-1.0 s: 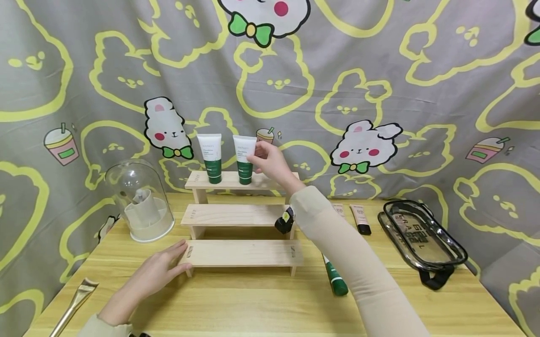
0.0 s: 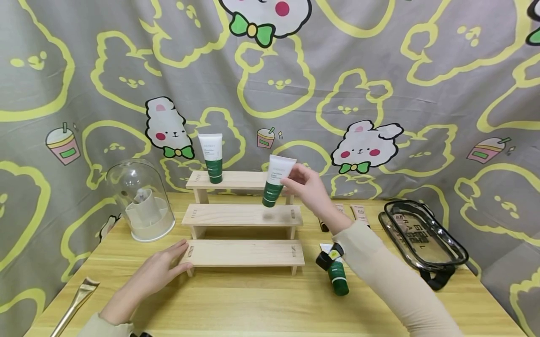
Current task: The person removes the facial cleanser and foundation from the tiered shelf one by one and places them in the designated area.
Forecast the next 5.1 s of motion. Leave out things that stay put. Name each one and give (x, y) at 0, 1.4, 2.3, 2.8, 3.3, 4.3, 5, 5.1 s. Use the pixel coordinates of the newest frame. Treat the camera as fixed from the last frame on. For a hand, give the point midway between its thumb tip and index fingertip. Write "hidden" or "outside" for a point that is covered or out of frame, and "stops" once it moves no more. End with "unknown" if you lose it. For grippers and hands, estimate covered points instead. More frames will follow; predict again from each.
white and green facial cleanser tube: (276, 181) (363, 244) (360, 268) stops
right hand: (281, 176) (371, 237) (363, 259) (362, 259) (361, 259) (363, 258) (361, 225) (356, 217)

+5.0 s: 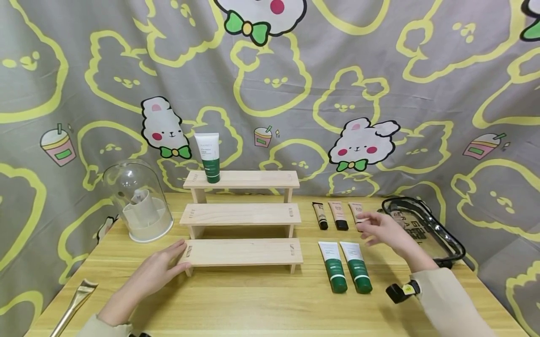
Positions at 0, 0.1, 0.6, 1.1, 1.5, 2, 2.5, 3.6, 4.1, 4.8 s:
white and green facial cleanser tube: (209, 157) (209, 157) (209, 157) (209, 157) (209, 157) (209, 157) (210, 158) (211, 158) (215, 159) (247, 159)
right hand: (359, 222) (353, 215) (315, 185) (277, 168) (250, 153) (223, 155) (214, 157) (212, 158) (217, 158) (249, 160)

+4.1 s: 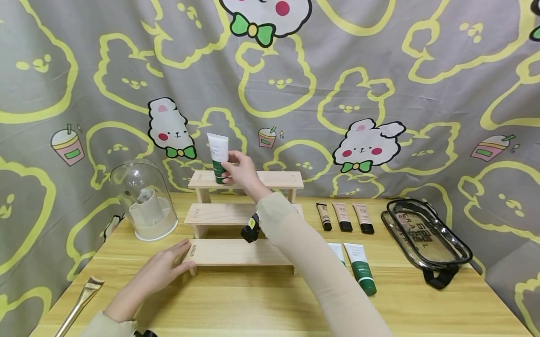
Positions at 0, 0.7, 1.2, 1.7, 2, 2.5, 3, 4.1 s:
white and green facial cleanser tube: (219, 159) (251, 160) (286, 168) (327, 196) (351, 212) (377, 239) (383, 258) hidden
right hand: (221, 158) (254, 160) (290, 170) (332, 198) (357, 214) (382, 239) (388, 255) unknown

